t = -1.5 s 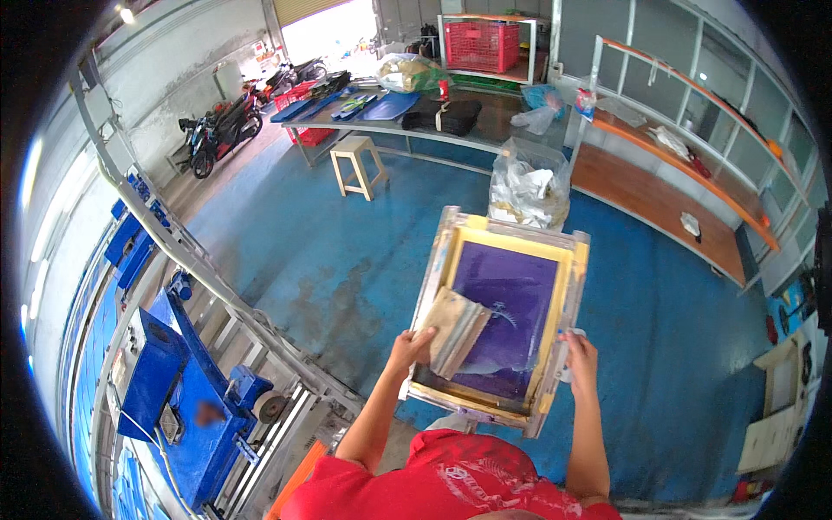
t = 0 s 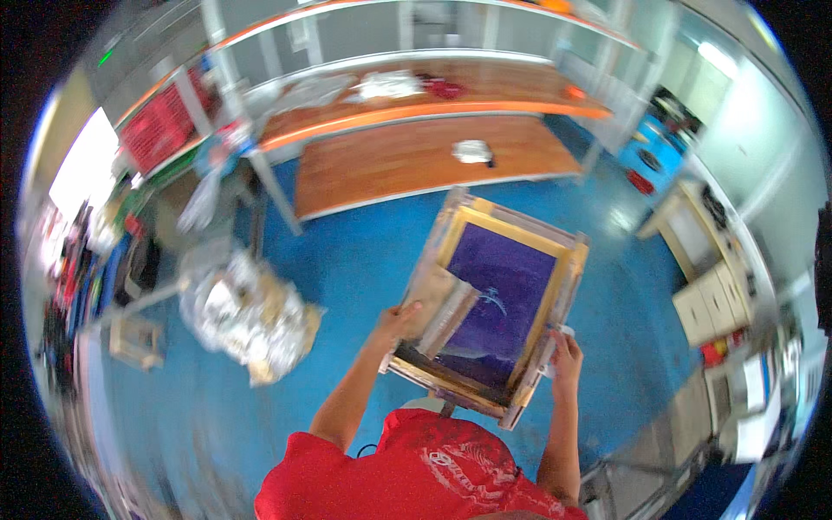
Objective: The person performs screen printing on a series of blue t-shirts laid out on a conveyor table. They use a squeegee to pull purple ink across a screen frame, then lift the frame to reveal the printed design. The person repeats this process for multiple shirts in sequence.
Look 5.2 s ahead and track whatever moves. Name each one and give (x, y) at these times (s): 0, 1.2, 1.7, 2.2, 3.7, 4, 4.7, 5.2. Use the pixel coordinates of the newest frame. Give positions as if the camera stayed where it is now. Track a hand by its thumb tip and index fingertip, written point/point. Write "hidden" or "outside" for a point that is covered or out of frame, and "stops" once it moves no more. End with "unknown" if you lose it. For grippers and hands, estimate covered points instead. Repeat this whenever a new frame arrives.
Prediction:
screen printing frame with purple mesh: (487, 308) (673, 322) (708, 358) (726, 411) outside hidden outside outside
wooden squeegee: (438, 311) (657, 294) (709, 325) (737, 382) (733, 504) hidden hidden hidden
left hand: (417, 306)/(414, 312) (661, 284)/(650, 286) (716, 316)/(705, 316) (744, 374)/(735, 372) (743, 498)/(736, 496) unknown
right hand: (557, 336)/(551, 335) (701, 359)/(696, 359) (718, 395)/(715, 394) (727, 443)/(725, 442) unknown

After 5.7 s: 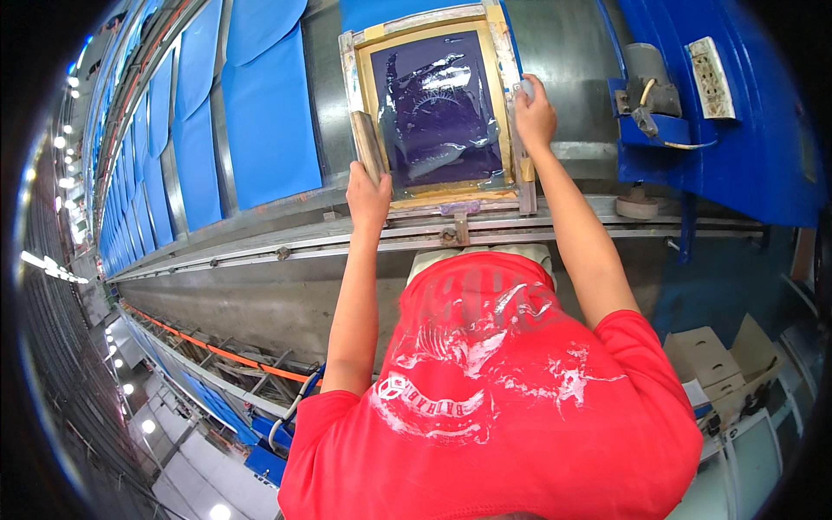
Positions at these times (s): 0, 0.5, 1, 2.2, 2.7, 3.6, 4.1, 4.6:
wooden squeegee: (369, 148) (377, 73) (441, 87) (449, 146) (438, 90) (442, 86) (438, 66) (451, 163)
left hand: (384, 171)/(367, 171) (389, 95)/(374, 84) (416, 106)/(437, 80) (427, 167)/(424, 151) (409, 103)/(419, 85) (410, 101)/(419, 82) (410, 84)/(418, 67) (423, 173)/(431, 156)
right hand: (519, 92)/(525, 77) (515, 97)/(523, 77) (516, 90)/(520, 76) (530, 81)/(529, 74) (462, 73)/(461, 45) (477, 94)/(468, 76) (476, 73)/(465, 54) (482, 173)/(478, 146)

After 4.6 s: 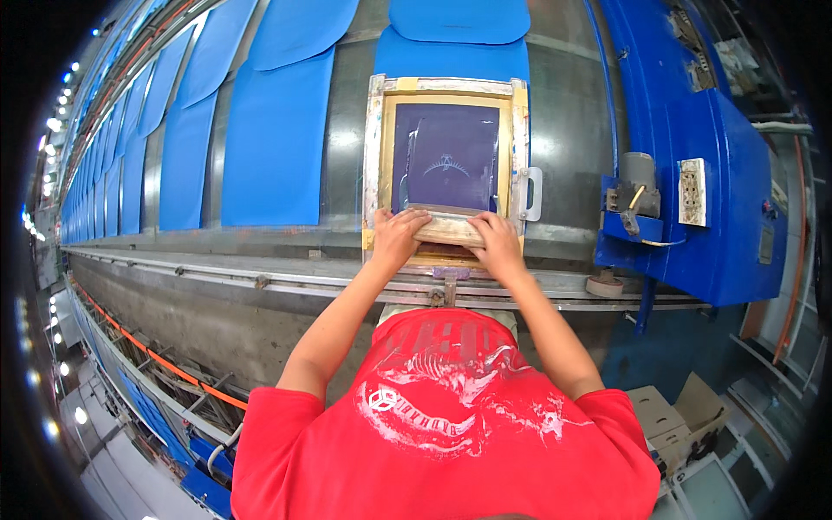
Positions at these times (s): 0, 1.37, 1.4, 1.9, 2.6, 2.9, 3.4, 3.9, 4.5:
screen printing frame with purple mesh: (445, 173) (282, 178) (284, 180) (284, 183) (284, 183) (284, 183) (284, 183) (284, 180) (192, 186)
wooden squeegee: (446, 227) (274, 238) (273, 247) (284, 169) (280, 153) (278, 211) (286, 158) (282, 217) (205, 226)
left hand: (417, 232)/(429, 217) (256, 255)/(261, 238) (255, 258)/(261, 241) (262, 179)/(271, 167) (259, 162)/(267, 151) (258, 212)/(265, 201) (263, 168)/(272, 157) (264, 227)/(267, 212) (197, 239)/(193, 223)
right hand: (473, 243)/(475, 217) (341, 160)/(346, 159) (342, 159)/(346, 158) (293, 164)/(305, 144) (305, 167)/(299, 148) (306, 219)/(296, 199) (311, 168)/(304, 151) (345, 164)/(358, 156) (211, 164)/(216, 160)

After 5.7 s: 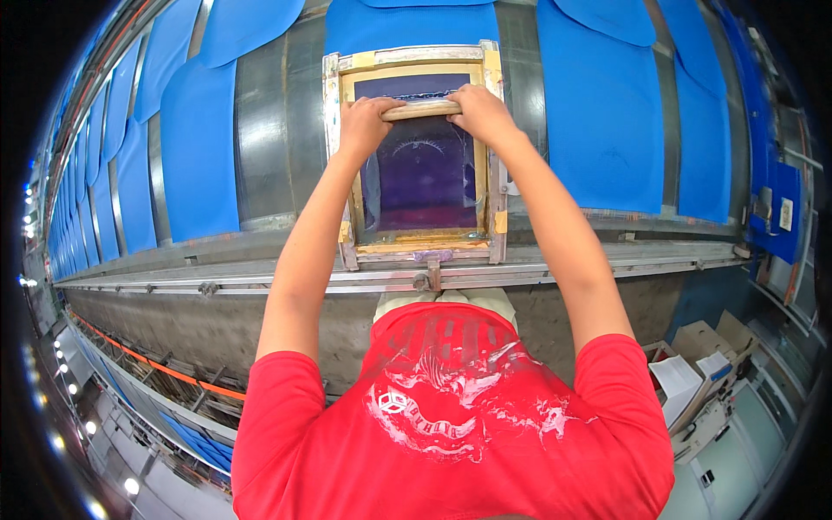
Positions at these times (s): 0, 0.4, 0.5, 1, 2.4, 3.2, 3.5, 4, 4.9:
screen printing frame with purple mesh: (417, 156) (417, 156) (417, 156) (417, 156) (269, 170) (214, 198) stops
wooden squeegee: (420, 109) (424, 189) (423, 131) (422, 174) (292, 217) (223, 256) (216, 209) (217, 218) (210, 161)
left hand: (383, 124)/(402, 110) (385, 191)/(404, 178) (385, 143)/(399, 128) (380, 176)/(399, 161) (273, 241)/(272, 215) (208, 271)/(209, 255) (201, 223)/(203, 209) (203, 221)/(207, 211) (197, 176)/(201, 163)
right hand: (452, 125)/(452, 105) (462, 194)/(452, 169) (461, 142)/(453, 121) (462, 181)/(454, 158) (334, 121)/(342, 116) (256, 162)/(261, 158) (232, 173)/(239, 158) (239, 223)/(229, 207) (231, 165)/(224, 151)

